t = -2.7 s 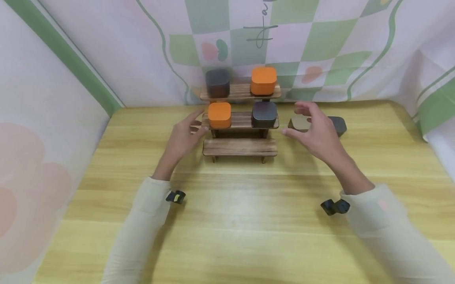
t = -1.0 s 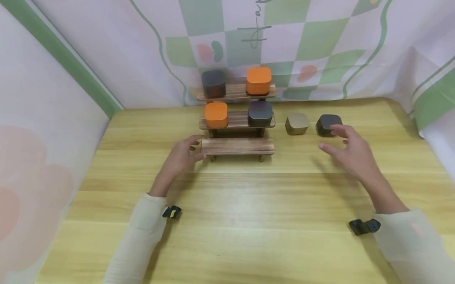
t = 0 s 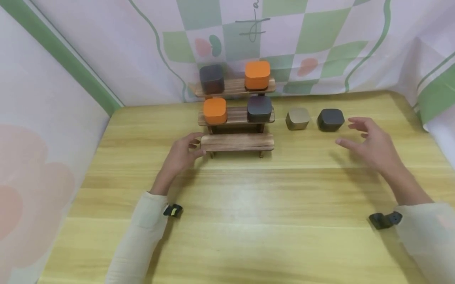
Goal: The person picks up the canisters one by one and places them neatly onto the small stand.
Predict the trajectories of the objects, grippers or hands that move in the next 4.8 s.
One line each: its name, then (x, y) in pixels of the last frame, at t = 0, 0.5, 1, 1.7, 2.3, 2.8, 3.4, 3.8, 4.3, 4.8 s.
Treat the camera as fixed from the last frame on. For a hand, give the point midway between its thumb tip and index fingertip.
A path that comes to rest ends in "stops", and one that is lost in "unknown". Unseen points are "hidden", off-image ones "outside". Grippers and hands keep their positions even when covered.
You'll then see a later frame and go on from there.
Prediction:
black square canister: (331, 120) (331, 120) (331, 120) (331, 120) (330, 119) (331, 118) (338, 122) (336, 126) (327, 127) (317, 128)
right hand: (353, 128) (353, 122) (354, 123) (347, 120) (342, 119) (344, 117) (353, 120) (351, 123) (341, 126) (331, 128)

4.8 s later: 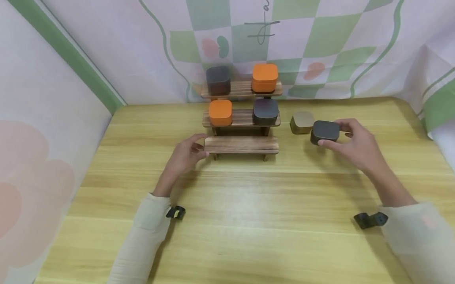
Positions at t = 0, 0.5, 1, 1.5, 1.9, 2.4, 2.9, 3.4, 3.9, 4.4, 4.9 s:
black square canister: (325, 133) (314, 135) (303, 137) (289, 141) (278, 145) (264, 144) (253, 144) (240, 143) (232, 142) (224, 142) (222, 142)
right hand: (336, 133) (326, 135) (315, 138) (300, 142) (290, 146) (275, 144) (265, 145) (252, 144) (244, 143) (236, 142) (234, 142)

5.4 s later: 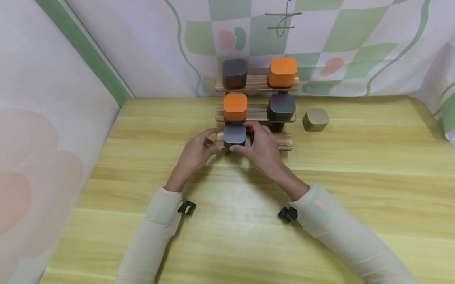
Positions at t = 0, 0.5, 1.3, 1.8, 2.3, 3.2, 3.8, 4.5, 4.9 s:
right hand: (247, 136) (251, 138) (264, 139) (273, 141) (288, 139) (319, 131) (337, 127) (349, 125) (347, 122)

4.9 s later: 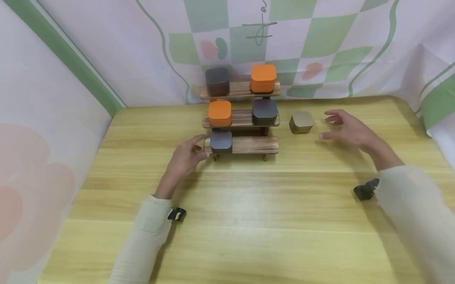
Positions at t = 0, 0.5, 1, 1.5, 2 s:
right hand: (332, 123) (324, 122) (315, 121) stops

